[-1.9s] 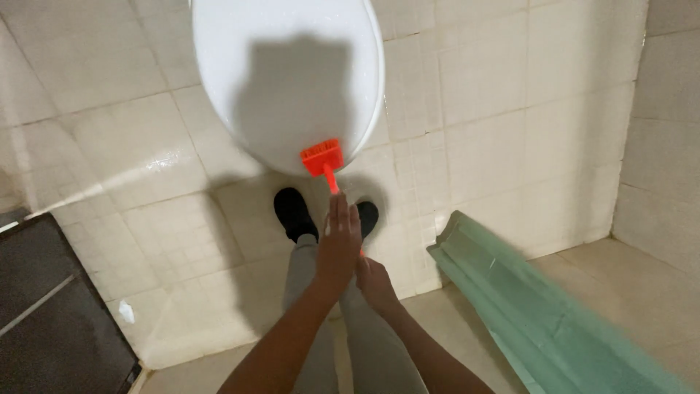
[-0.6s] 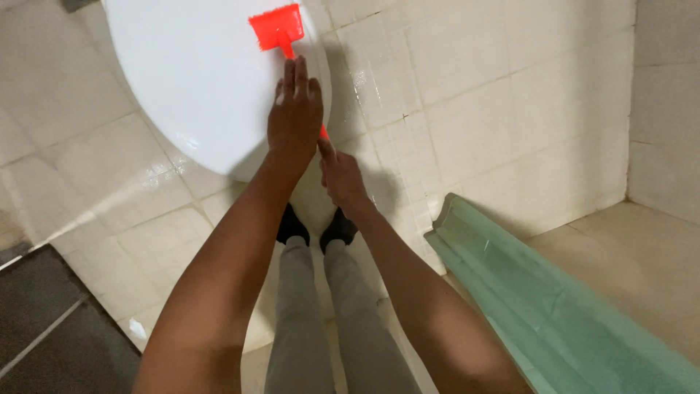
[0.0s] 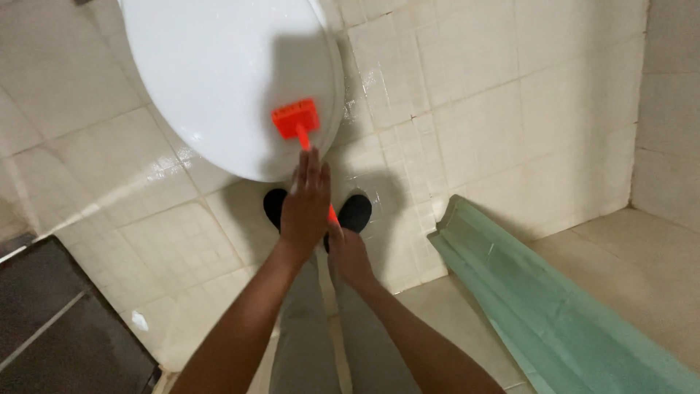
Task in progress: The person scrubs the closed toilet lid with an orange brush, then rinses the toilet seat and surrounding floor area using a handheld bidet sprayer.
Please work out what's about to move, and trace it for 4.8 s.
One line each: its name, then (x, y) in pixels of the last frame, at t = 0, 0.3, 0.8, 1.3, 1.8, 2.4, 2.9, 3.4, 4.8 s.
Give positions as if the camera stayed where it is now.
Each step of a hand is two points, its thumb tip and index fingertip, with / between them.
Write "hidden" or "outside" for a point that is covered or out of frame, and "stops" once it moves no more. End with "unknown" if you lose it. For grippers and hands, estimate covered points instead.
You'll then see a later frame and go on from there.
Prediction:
orange scrub brush: (305, 143) (271, 63) (293, 178) (263, 131) (255, 135) (274, 179) (226, 65) (284, 168) (216, 136)
left hand: (318, 189)/(321, 163) (292, 116)/(291, 87) (311, 222)/(306, 197) (284, 174)/(277, 147) (269, 175)/(265, 153) (282, 220)/(279, 196) (255, 130)/(245, 102) (292, 220)/(287, 196) (263, 188)/(240, 147)
right hand: (332, 225)/(332, 248) (307, 151)/(316, 186) (323, 251)/(322, 272) (304, 211)/(313, 240) (294, 219)/(294, 239) (311, 256)/(309, 278) (272, 155)/(269, 174) (306, 250)/(305, 253) (268, 196)/(278, 211)

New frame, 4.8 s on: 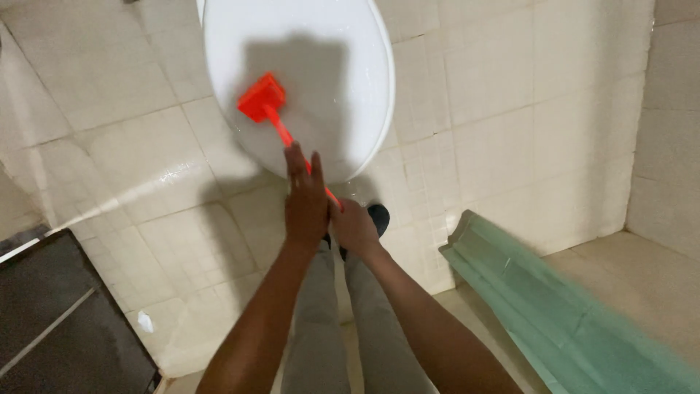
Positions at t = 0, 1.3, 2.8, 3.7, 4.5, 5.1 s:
orange scrub brush: (285, 137) (353, 179) (328, 146) (304, 113) (310, 158) (293, 110)
left hand: (326, 190)/(311, 149) (366, 226)/(369, 201) (342, 191)/(340, 162) (320, 158)/(318, 128) (322, 203)/(319, 173) (314, 159)/(309, 126)
right hand: (328, 198)/(332, 212) (372, 247)/(359, 255) (356, 220)/(352, 236) (337, 191)/(336, 213) (339, 233)/(340, 260) (325, 180)/(320, 203)

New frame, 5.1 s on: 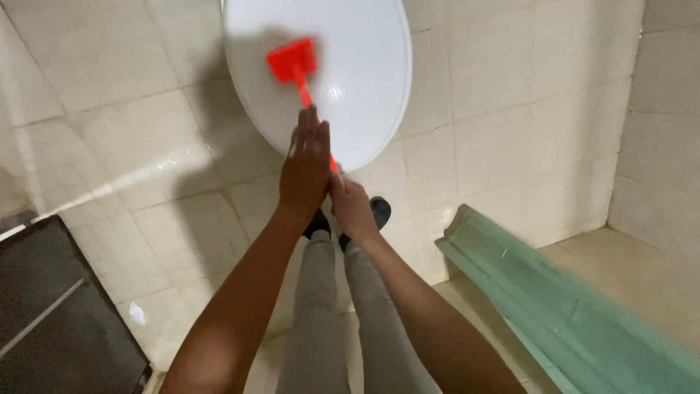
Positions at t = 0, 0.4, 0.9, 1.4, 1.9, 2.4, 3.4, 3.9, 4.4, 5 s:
orange scrub brush: (306, 100) (328, 170) (344, 143) (384, 19) outside outside outside outside outside outside
left hand: (324, 151)/(322, 116) (340, 222)/(344, 190) (318, 231)/(318, 169) (383, 122)/outside (552, 85)/(597, 9) outside outside outside outside outside
right hand: (336, 173)/(328, 195) (356, 236)/(352, 253) (358, 233)/(363, 218) (400, 131)/(400, 119) (572, 74)/(549, 76) outside outside outside outside outside

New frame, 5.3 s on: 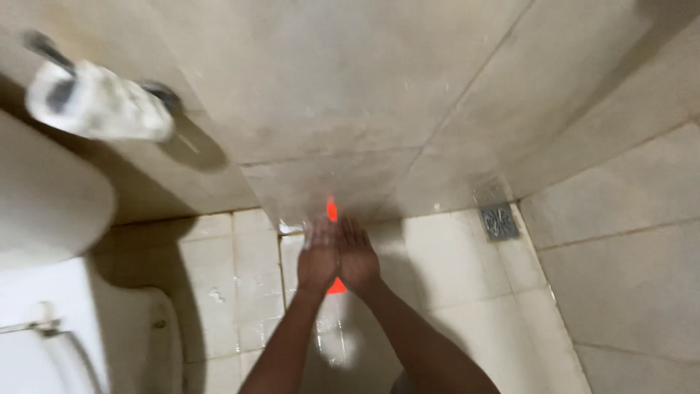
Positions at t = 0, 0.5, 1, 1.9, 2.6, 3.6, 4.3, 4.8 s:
left hand: (333, 246)/(331, 219) (335, 299)/(335, 268) outside/(332, 370) outside outside unknown
right hand: (335, 255)/(341, 225) (348, 318)/(345, 278) outside/(318, 385) outside outside outside outside outside

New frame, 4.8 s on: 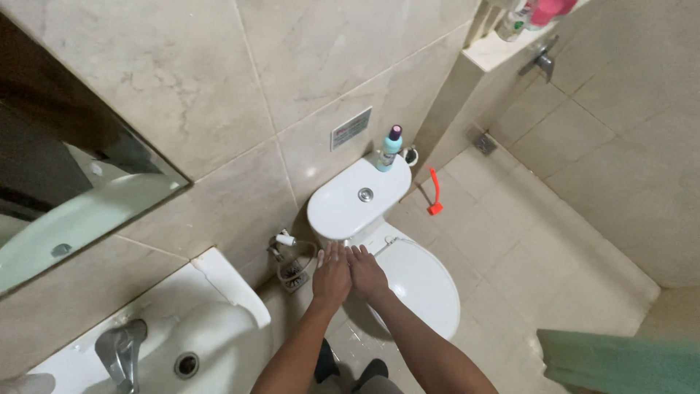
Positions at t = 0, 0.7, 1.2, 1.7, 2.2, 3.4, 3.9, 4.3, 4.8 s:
white handheld bidet sprayer: (285, 239) (285, 239) (285, 239) (285, 239) (284, 236) (330, 275) (379, 281) (413, 302) (436, 333)
left hand: (344, 262)/(339, 245) (296, 246)/(280, 231) (292, 245)/(281, 229) (290, 247)/(283, 235) (296, 241)/(291, 237) (334, 282)/(326, 273) (374, 288)/(369, 281) (422, 309)/(405, 305) (446, 344)/(427, 335)
right hand: (350, 276)/(347, 249) (303, 254)/(296, 233) (305, 257)/(296, 235) (294, 259)/(288, 235) (298, 257)/(296, 245) (328, 280)/(323, 264) (377, 285)/(385, 266) (396, 323)/(420, 302) (416, 341)/(429, 324)

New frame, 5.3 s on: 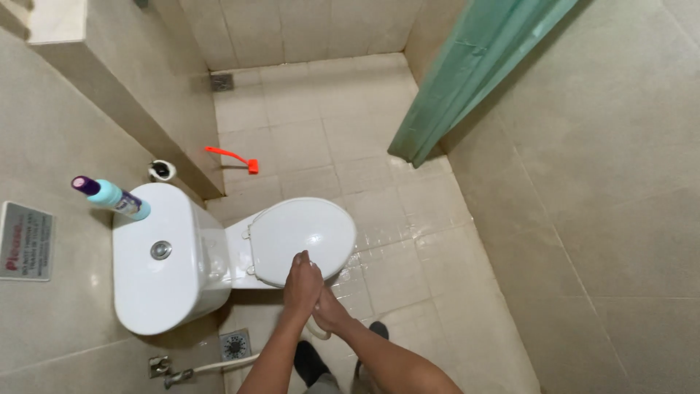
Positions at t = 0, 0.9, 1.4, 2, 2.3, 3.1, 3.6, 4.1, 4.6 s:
white handheld bidet sprayer: (307, 266) (319, 266) (295, 279) (263, 305) (273, 303) (340, 290) (309, 308) (280, 329) (320, 320)
left hand: (311, 264)/(304, 252) (323, 266)/(321, 258) (307, 278)/(298, 269) (265, 300)/(258, 294) (273, 299)/(266, 293) (352, 291)/(343, 285) (320, 308)/(309, 301) (283, 326)/(281, 327) (328, 320)/(324, 320)
right hand: (303, 295)/(301, 279) (325, 296)/(323, 279) (308, 298)/(306, 286) (276, 325)/(276, 307) (283, 324)/(287, 309) (351, 313)/(351, 300) (321, 331)/(322, 312) (294, 350)/(296, 335) (332, 344)/(333, 326)

